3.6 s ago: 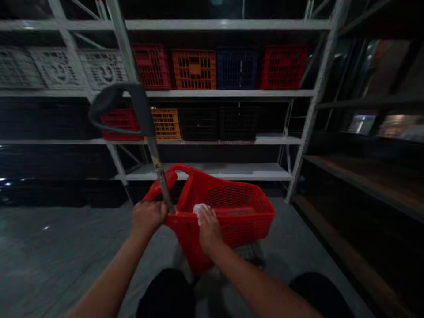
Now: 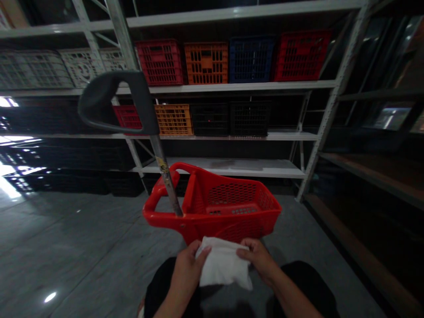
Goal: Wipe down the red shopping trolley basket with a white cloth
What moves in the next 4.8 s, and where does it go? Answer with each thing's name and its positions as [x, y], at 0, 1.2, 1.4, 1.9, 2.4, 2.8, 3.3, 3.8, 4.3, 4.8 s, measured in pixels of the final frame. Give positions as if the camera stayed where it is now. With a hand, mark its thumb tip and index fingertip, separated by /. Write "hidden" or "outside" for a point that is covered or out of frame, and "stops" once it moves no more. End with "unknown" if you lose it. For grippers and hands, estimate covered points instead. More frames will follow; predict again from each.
red shopping trolley: [215, 212] [214, 216] [214, 215] [217, 208] [214, 210] [213, 208] [215, 204] [216, 199] [210, 196] [213, 197]
white cloth: [224, 263] [244, 206] [225, 213] [227, 205] [216, 206] [249, 211] [215, 201] [259, 214] [251, 212] [243, 221]
left hand: [211, 247]/[208, 255] [179, 220]/[176, 210] [183, 207]/[176, 212] [186, 197]/[180, 202] [177, 195]/[171, 198] [176, 192]/[170, 195] [179, 188]/[173, 192] [197, 191]/[190, 182] [228, 213]/[226, 218] [223, 215]/[222, 220]
right hand: [236, 252]/[240, 255] [247, 222]/[241, 208] [229, 223]/[218, 209] [229, 214]/[221, 201] [223, 216]/[213, 203] [253, 222]/[243, 207] [220, 211]/[213, 199] [266, 224]/[258, 211] [260, 223]/[248, 212] [253, 233]/[242, 221]

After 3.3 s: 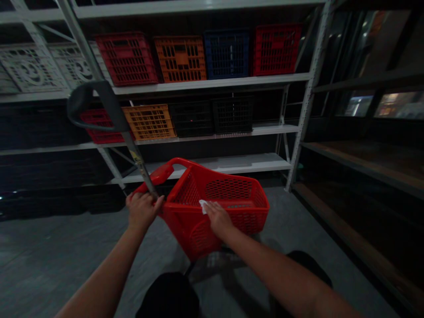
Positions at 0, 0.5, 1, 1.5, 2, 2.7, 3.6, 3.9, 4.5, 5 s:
red shopping trolley: [205, 208] [206, 203] [199, 201] [203, 201] [202, 203] [199, 209] [203, 212] [207, 209] [205, 207] [198, 214]
white cloth: [204, 206] [251, 211] [244, 210] [236, 222] [223, 236] [236, 218] [227, 238] [228, 210] [226, 207] [206, 226]
left hand: [163, 198]/[156, 202] [184, 198]/[174, 189] [220, 216]/[218, 221] [214, 219]/[214, 224] [207, 224]/[207, 231] [222, 229]/[218, 237] [213, 245]/[205, 255] [210, 242]/[203, 250] [195, 238]/[197, 246] [177, 248]/[179, 256]
right hand: [211, 215]/[202, 203] [259, 221]/[250, 209] [253, 220]/[240, 211] [247, 232]/[235, 221] [234, 247]/[221, 238] [242, 231]/[233, 222] [237, 250]/[224, 243] [234, 218]/[224, 212] [232, 215]/[222, 208] [216, 231]/[205, 226]

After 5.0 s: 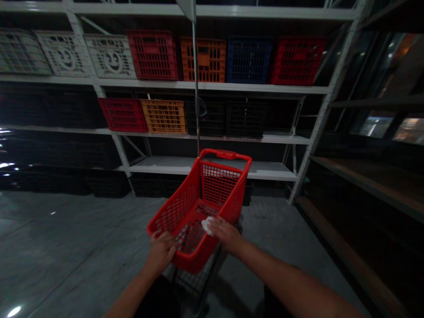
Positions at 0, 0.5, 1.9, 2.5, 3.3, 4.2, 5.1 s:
red shopping trolley: [200, 212] [197, 213] [200, 212] [199, 214] [202, 213] [203, 209] [196, 201]
white cloth: [208, 224] [219, 200] [242, 201] [255, 199] [258, 191] [256, 186] [220, 191]
left hand: [177, 242]/[176, 250] [185, 227]/[182, 232] [219, 203]/[212, 209] [221, 204]/[213, 213] [211, 209]/[203, 220] [200, 204]/[199, 207] [215, 202]/[209, 210]
right hand: [217, 232]/[206, 224] [221, 208]/[214, 199] [244, 207]/[237, 201] [254, 203]/[252, 198] [260, 192]/[261, 196] [262, 193]/[256, 187] [225, 194]/[215, 192]

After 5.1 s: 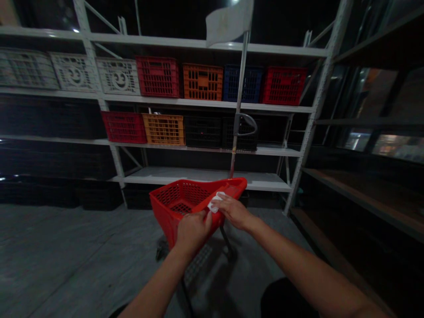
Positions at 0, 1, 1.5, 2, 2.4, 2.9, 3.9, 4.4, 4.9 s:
red shopping trolley: [193, 212] [189, 212] [190, 210] [194, 213] [197, 214] [198, 214] [188, 221] [192, 219] [197, 214]
white cloth: [216, 202] [206, 210] [222, 189] [231, 197] [231, 197] [231, 197] [206, 202] [230, 184] [225, 204]
left hand: [211, 213]/[205, 221] [204, 216]/[201, 221] [204, 216]/[200, 223] [200, 215]/[196, 223] [200, 216]/[195, 224] [194, 218]/[191, 225] [194, 205]/[185, 203] [186, 207]/[182, 201] [190, 204]/[187, 198]
right hand: [221, 205]/[212, 203] [207, 208]/[207, 212] [224, 187]/[223, 191] [235, 206]/[229, 196] [229, 207]/[234, 195] [228, 208]/[230, 196] [207, 201]/[208, 204] [231, 190]/[227, 189] [226, 204]/[231, 209]

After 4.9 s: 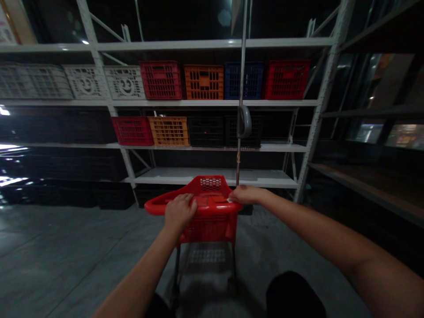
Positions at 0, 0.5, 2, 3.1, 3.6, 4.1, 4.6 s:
red shopping trolley: [203, 210] [206, 210] [201, 213] [197, 213] [203, 214] [211, 215] [215, 215]
white cloth: [230, 200] hidden [237, 185] [209, 150] [212, 186] [206, 169] [216, 198]
left hand: [196, 200]/[194, 195] [199, 199]/[197, 194] [179, 202]/[181, 196] [205, 211]/[200, 219] [201, 209]/[197, 218] [197, 205]/[194, 215] [196, 204]/[194, 214]
right hand: [231, 200]/[235, 204] [233, 199]/[236, 202] [242, 183]/[236, 178] [207, 151]/[212, 146] [210, 186]/[214, 178] [200, 175]/[208, 171] [220, 199]/[219, 193]

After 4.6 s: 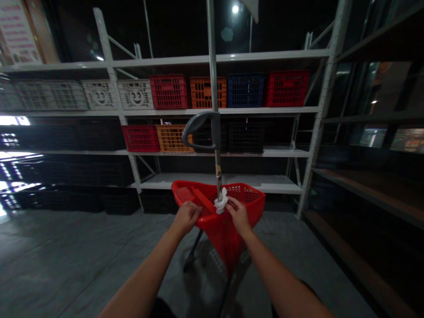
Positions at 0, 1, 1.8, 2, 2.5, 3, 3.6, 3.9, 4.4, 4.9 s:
red shopping trolley: [220, 219] [219, 218] [223, 215] [222, 215] [222, 215] [221, 215] [219, 216] [218, 217] [215, 219] [210, 221]
white cloth: [221, 202] [217, 188] [217, 217] [215, 217] [209, 211] [224, 208] [228, 209] [208, 211] [213, 215] [260, 216]
left hand: [202, 208]/[199, 218] [201, 207]/[198, 218] [206, 202]/[197, 214] [206, 202]/[197, 214] [204, 201]/[196, 213] [204, 201]/[195, 214] [192, 205]/[186, 214] [187, 207]/[182, 214] [184, 214]/[173, 221] [178, 214]/[164, 218]
right hand: [225, 204]/[224, 197] [212, 188]/[213, 187] [218, 228]/[211, 220] [217, 226]/[212, 221] [206, 223]/[202, 220] [226, 214]/[221, 209] [227, 213]/[221, 210] [210, 217]/[203, 212] [214, 221]/[207, 215] [263, 224]/[256, 216]

